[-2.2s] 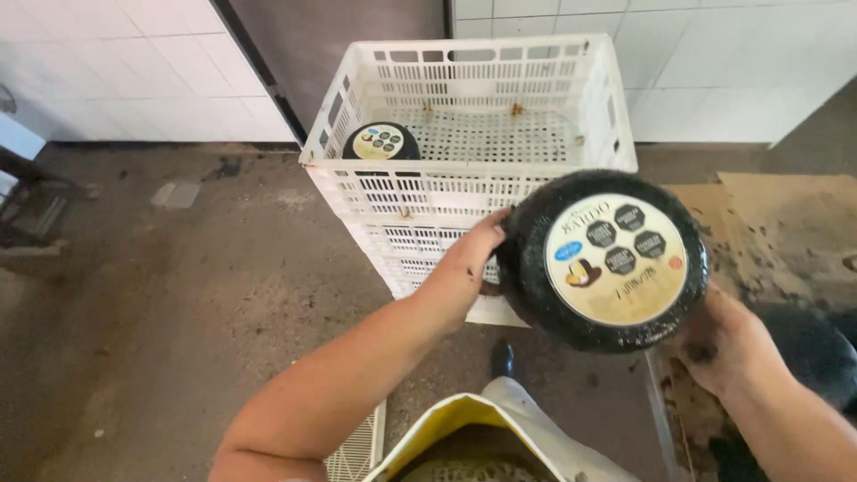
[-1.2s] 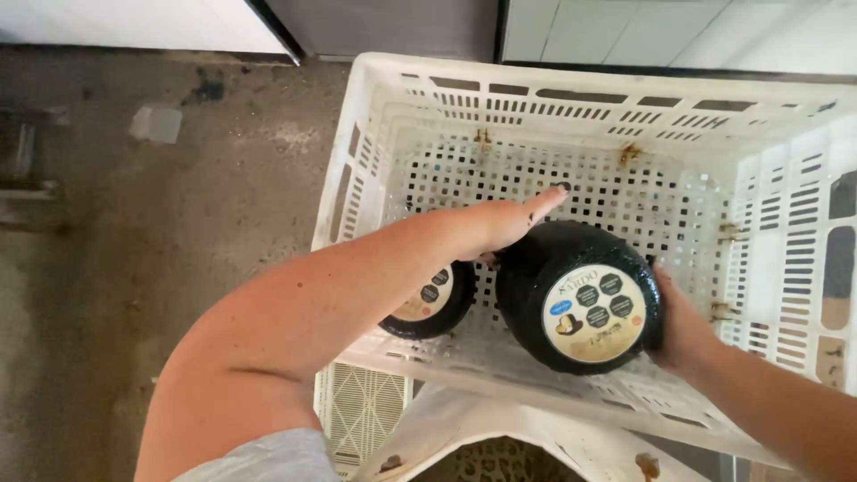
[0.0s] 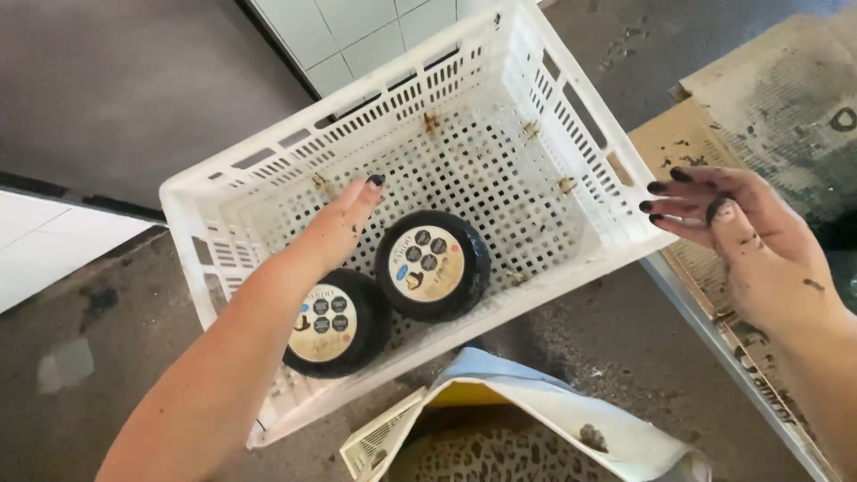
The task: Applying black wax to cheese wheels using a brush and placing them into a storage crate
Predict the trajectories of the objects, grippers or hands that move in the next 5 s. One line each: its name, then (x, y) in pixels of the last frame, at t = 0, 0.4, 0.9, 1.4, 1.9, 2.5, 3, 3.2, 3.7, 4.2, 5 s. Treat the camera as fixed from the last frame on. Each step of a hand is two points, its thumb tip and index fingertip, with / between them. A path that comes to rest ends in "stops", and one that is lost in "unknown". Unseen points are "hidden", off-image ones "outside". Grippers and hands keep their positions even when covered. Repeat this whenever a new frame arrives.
left hand: (376, 184)/(367, 175) (602, 317)/(569, 237) outside outside outside outside outside outside outside outside outside
right hand: (711, 212)/(680, 175) outside outside outside unknown

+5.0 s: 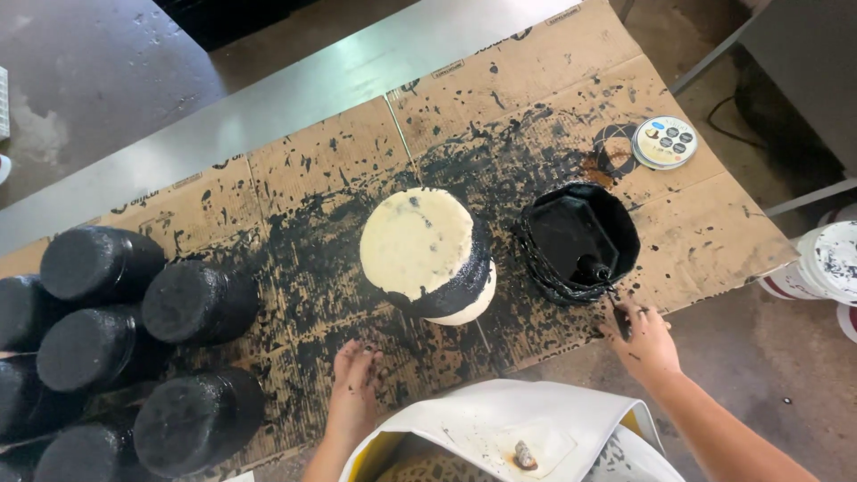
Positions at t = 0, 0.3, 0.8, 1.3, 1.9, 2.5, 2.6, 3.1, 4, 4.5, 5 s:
small black wax roller: (605, 285) (620, 290) (592, 240) (596, 278) (588, 268) (573, 244) (580, 239) (574, 244) (450, 201) (449, 214) (446, 255)
left hand: (366, 353)/(361, 343) (380, 357)/(379, 347) (382, 371)/(378, 360) (375, 383)/(369, 370) (386, 378)/(382, 363) (388, 379)/(382, 365) (389, 376)/(383, 363) (400, 374)/(395, 359) (357, 381)/(358, 368) (334, 380)/(341, 366) (332, 370)/(344, 358)
right hand: (604, 325)/(624, 302) (639, 319)/(639, 312) (618, 250)/(615, 245) (627, 282)/(623, 279) (615, 289)/(615, 288) (597, 265)/(596, 263) (601, 258)/(599, 255) (596, 260)/(594, 258) (502, 221)/(496, 214) (502, 230)/(495, 226) (493, 279)/(490, 267)

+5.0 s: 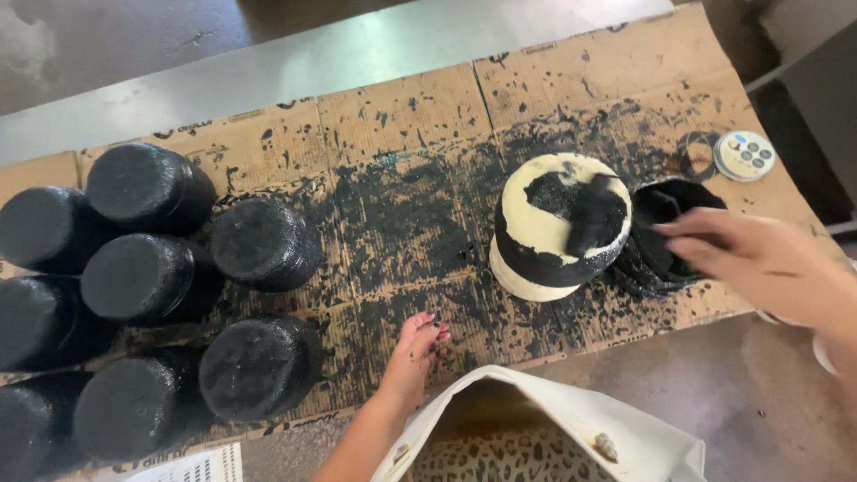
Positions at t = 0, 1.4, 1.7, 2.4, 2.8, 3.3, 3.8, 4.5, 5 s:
small black wax roller: (609, 218) (595, 199) (539, 176) (509, 166) (582, 134) (622, 143) (574, 148) (622, 140) (541, 155)
left hand: (431, 326)/(432, 317) (420, 343)/(428, 333) (454, 385)/(467, 351) (500, 366)/(507, 346) (488, 359)/(494, 347) (502, 354)/(503, 337) (522, 338)/(521, 327) (495, 369)/(493, 351) (513, 341)/(507, 332)
right hand: (674, 245)/(657, 236) (652, 220)/(647, 220) (597, 190)/(598, 189) (559, 149)/(549, 148) (634, 107)/(622, 115) (684, 130)/(664, 134) (630, 151)/(610, 139) (683, 141)/(662, 138) (590, 128)/(566, 133)

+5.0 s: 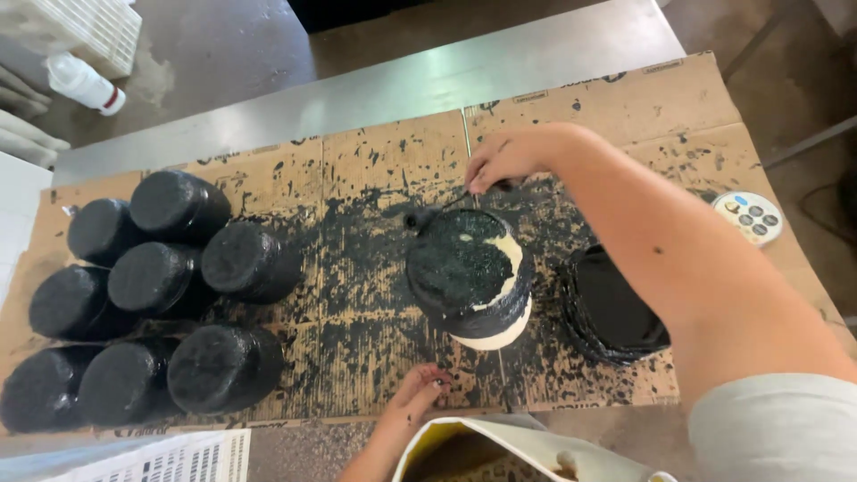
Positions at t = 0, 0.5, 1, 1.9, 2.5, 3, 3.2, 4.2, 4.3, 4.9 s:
small black wax roller: (437, 212) (513, 212) (526, 221) (548, 269) (538, 279) (521, 267) (451, 288) (510, 259) (460, 266) (410, 258)
left hand: (436, 384)/(441, 374) (443, 384)/(444, 371) (445, 389)/(443, 374) (375, 269)/(404, 260) (377, 360)/(403, 346) (378, 394)/(404, 373) (380, 383)/(409, 366) (380, 381)/(405, 370) (380, 382)/(405, 373) (382, 366)/(405, 360)
right hand: (478, 191)/(469, 192) (593, 235)/(547, 212) (586, 246)/(567, 219) (599, 319)/(586, 305) (603, 319)/(595, 308) (592, 302)/(556, 276) (539, 321)/(491, 294) (559, 269)/(544, 249) (504, 283)/(488, 264) (421, 261)/(445, 258)

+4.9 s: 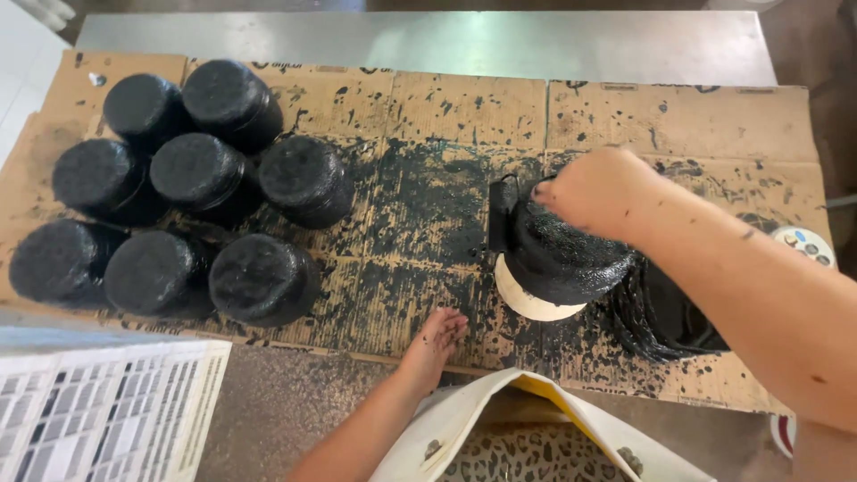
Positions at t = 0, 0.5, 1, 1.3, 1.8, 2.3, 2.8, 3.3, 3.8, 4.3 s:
small black wax roller: (510, 205) (638, 144) (636, 165) (665, 237) (638, 238) (765, 269) (697, 351) (697, 364) stops
left hand: (439, 308)/(455, 309) (486, 270)/(483, 257) (495, 259)/(507, 249) (492, 187)/(522, 200) (487, 175)/(517, 189) (437, 285)/(445, 273) (477, 318)/(479, 310) (487, 322)/(476, 318) (458, 338)/(452, 336) (479, 335)/(474, 332)
right hand: (555, 205)/(574, 208) (654, 183)/(655, 174) (635, 209)/(634, 200) (654, 279)/(653, 268) (648, 284)/(646, 270) (760, 329)/(767, 305) (702, 394)/(707, 376) (782, 276)/(814, 258) (781, 272)/(782, 275) (798, 273)/(804, 274)

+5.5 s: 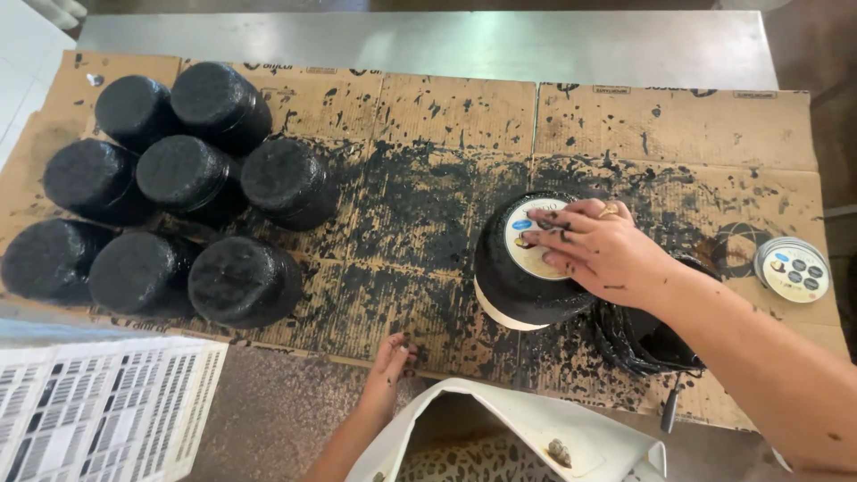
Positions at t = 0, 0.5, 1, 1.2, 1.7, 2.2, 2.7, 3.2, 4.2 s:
black waxed cheese wheel: (536, 260) (536, 260) (536, 260) (536, 260) (536, 260) (542, 259) (454, 214) (48, 402) outside
round cheese label: (541, 238) (536, 242) (541, 244) (547, 237) (543, 240) (549, 241) (465, 205) (5, 402) outside
left hand: (402, 347)/(405, 336) (393, 337)/(398, 329) (373, 337)/(382, 329) (364, 332)/(374, 325) (409, 299)/(416, 272) (456, 229)/(480, 230) (357, 251)/(374, 229) outside outside
right hand: (556, 257)/(528, 235) (550, 263)/(524, 238) (535, 244)/(520, 226) (568, 255)/(560, 241) (619, 219)/(607, 204) (609, 255)/(581, 250) (497, 157)/(482, 167) (117, 381)/(116, 333) outside

